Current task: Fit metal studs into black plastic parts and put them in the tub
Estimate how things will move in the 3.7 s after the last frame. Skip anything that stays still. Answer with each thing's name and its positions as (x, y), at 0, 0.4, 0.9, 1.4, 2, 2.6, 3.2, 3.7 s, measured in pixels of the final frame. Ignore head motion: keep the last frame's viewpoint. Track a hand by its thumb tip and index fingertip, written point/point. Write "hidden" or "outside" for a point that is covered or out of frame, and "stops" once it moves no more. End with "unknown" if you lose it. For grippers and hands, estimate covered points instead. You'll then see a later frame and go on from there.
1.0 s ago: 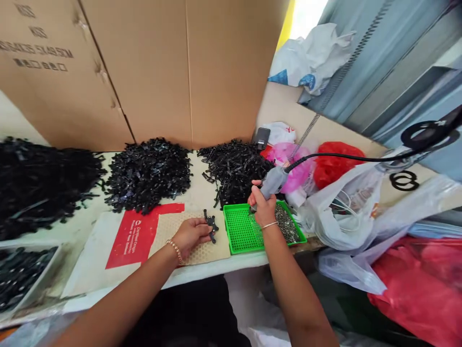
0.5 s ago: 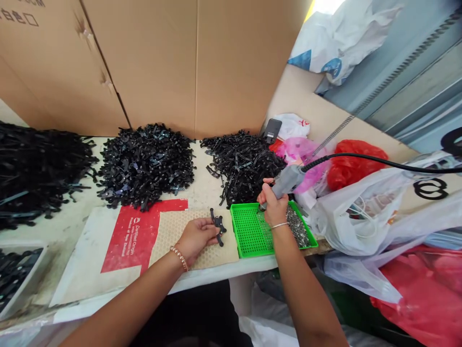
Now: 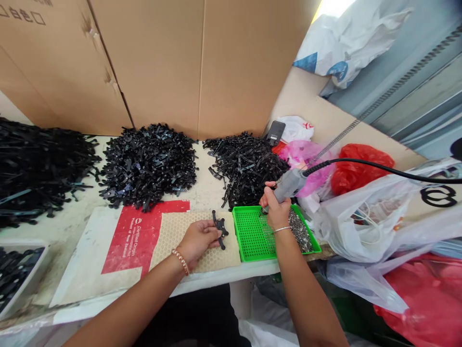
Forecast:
grey electric screwdriver: (287, 186) (288, 186) (302, 190) (263, 194) stops
right hand: (266, 188)/(267, 185) (266, 188)/(267, 185) (275, 187)/(279, 179) (236, 196)/(237, 191) stops

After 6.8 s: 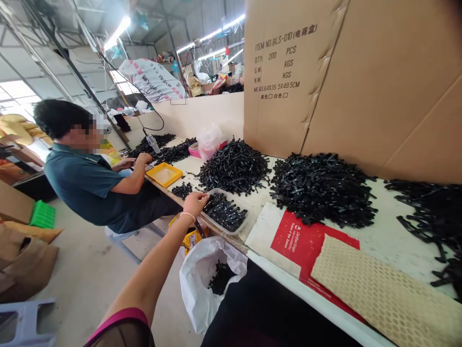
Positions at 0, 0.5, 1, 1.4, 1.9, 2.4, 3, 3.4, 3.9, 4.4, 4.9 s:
flat black plastic link: hidden hidden hidden (236, 176) (291, 216) (330, 255) (341, 268) (342, 269) (323, 256) (289, 240) (308, 237)
curved black plastic strip: hidden hidden hidden (409, 223) (406, 230) (343, 271) (351, 286) (349, 286) (332, 271) (297, 252) (322, 255)
short black plastic connector: hidden hidden hidden hidden hidden hidden hidden hidden hidden (320, 219) (321, 230)
left hand: (208, 196)/(208, 197) (206, 196)/(207, 197) (238, 181)/(238, 179) (237, 177)/(236, 177) (292, 217)/(293, 222) (336, 261)/(336, 270) (346, 277)/(349, 283) (347, 281)/(351, 286) (325, 252)/(325, 267) (294, 235)/(290, 252) (310, 237)/(314, 253)

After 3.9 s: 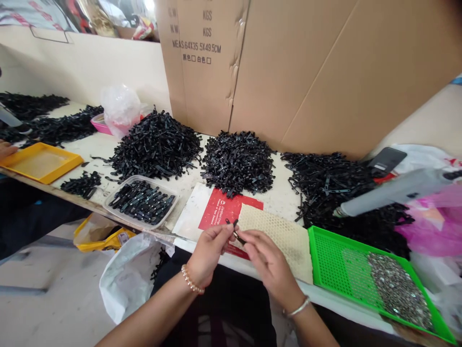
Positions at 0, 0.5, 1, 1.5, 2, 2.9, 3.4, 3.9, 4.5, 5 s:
grey electric screwdriver: (390, 192) (390, 192) (390, 192) (390, 192) (390, 192) (390, 192) (390, 192) (390, 192) (390, 192) (429, 227)
flat black plastic link: (233, 227) (210, 219) (222, 214) (231, 231) (243, 245) (241, 241) (243, 238) (242, 236) (243, 240) (296, 231)
curved black plastic strip: (239, 238) (216, 228) (231, 227) (234, 247) (244, 272) (241, 262) (245, 260) (245, 262) (249, 255) hidden
short black plastic connector: hidden (239, 191) (234, 204) (238, 226) (244, 226) (244, 226) (247, 224) (246, 224) hidden hidden
left hand: (233, 224)/(235, 235) (213, 213)/(212, 229) (223, 214)/(227, 226) (231, 231)/(236, 240) (249, 251)/(248, 267) (247, 244)/(244, 254) (247, 241)/(247, 249) (246, 240)/(244, 247) (248, 239)/(244, 238) (300, 227)/(296, 227)
right hand: (252, 242)/(241, 229) (242, 194)/(239, 195) (237, 207)/(238, 196) (241, 234)/(240, 212) (248, 235)/(243, 217) (250, 229)/(244, 219) (248, 231)/(247, 218) (248, 230)/(247, 219) (251, 248)/(250, 246) (371, 232)/(394, 219)

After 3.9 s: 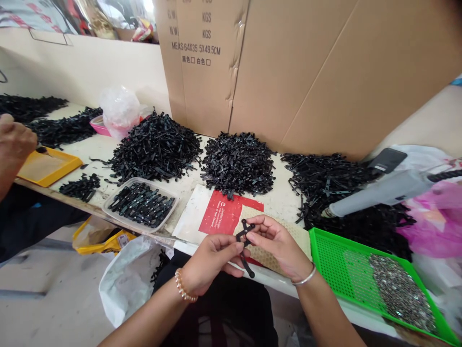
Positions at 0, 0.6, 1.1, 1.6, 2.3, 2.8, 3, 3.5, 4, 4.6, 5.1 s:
grey electric screwdriver: (379, 194) (379, 194) (421, 231) outside (431, 231) (424, 230) (424, 229) outside (401, 217) (403, 218) (402, 221)
flat black plastic link: (243, 240) (244, 244) (297, 234) (301, 240) (302, 241) (302, 240) (302, 241) stops
left hand: (248, 245)/(246, 251) (249, 243)/(245, 242) (301, 230)/(297, 230) (311, 243)/(301, 239) stops
right hand: (249, 234)/(248, 223) (252, 252)/(251, 250) (373, 236)/(397, 222) (406, 225)/(398, 223) (384, 223)/(380, 222) (377, 224)/(373, 221) (376, 224)/(374, 223) (399, 217)/(385, 212) (354, 207)/(347, 206) stops

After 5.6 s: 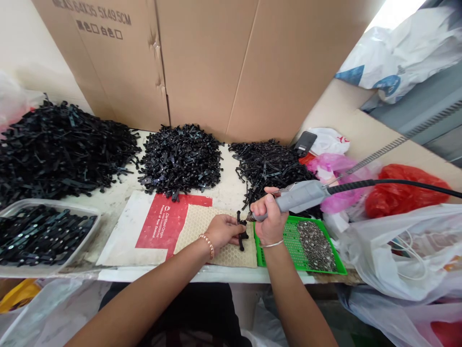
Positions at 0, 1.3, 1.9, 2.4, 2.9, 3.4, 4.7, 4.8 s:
grey electric screwdriver: (296, 199) (329, 202) (325, 201) (327, 201) (326, 201) (308, 212) (294, 213) (291, 212)
right hand: (268, 195)/(268, 192) (305, 198)/(306, 196) (302, 197)/(302, 196) (303, 198)/(303, 196) (303, 197)/(303, 196) (276, 209)/(274, 204) (263, 211)/(263, 208) (260, 211)/(260, 209)

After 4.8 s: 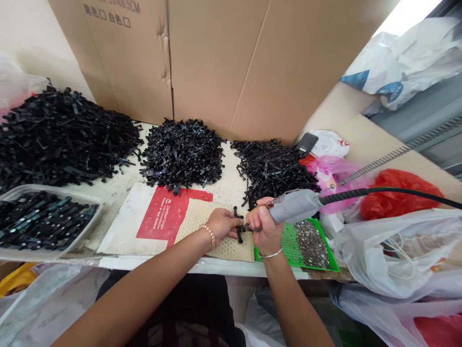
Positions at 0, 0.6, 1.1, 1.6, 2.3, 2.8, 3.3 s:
grey electric screwdriver: (291, 208) (350, 204) (326, 198) (323, 197) (355, 202) (296, 196) (294, 198)
right hand: (261, 206)/(261, 205) (308, 197)/(307, 194) (305, 193)/(305, 193) (301, 193)/(301, 192) (318, 193)/(315, 187) (269, 191)/(268, 189) (268, 193)/(267, 190)

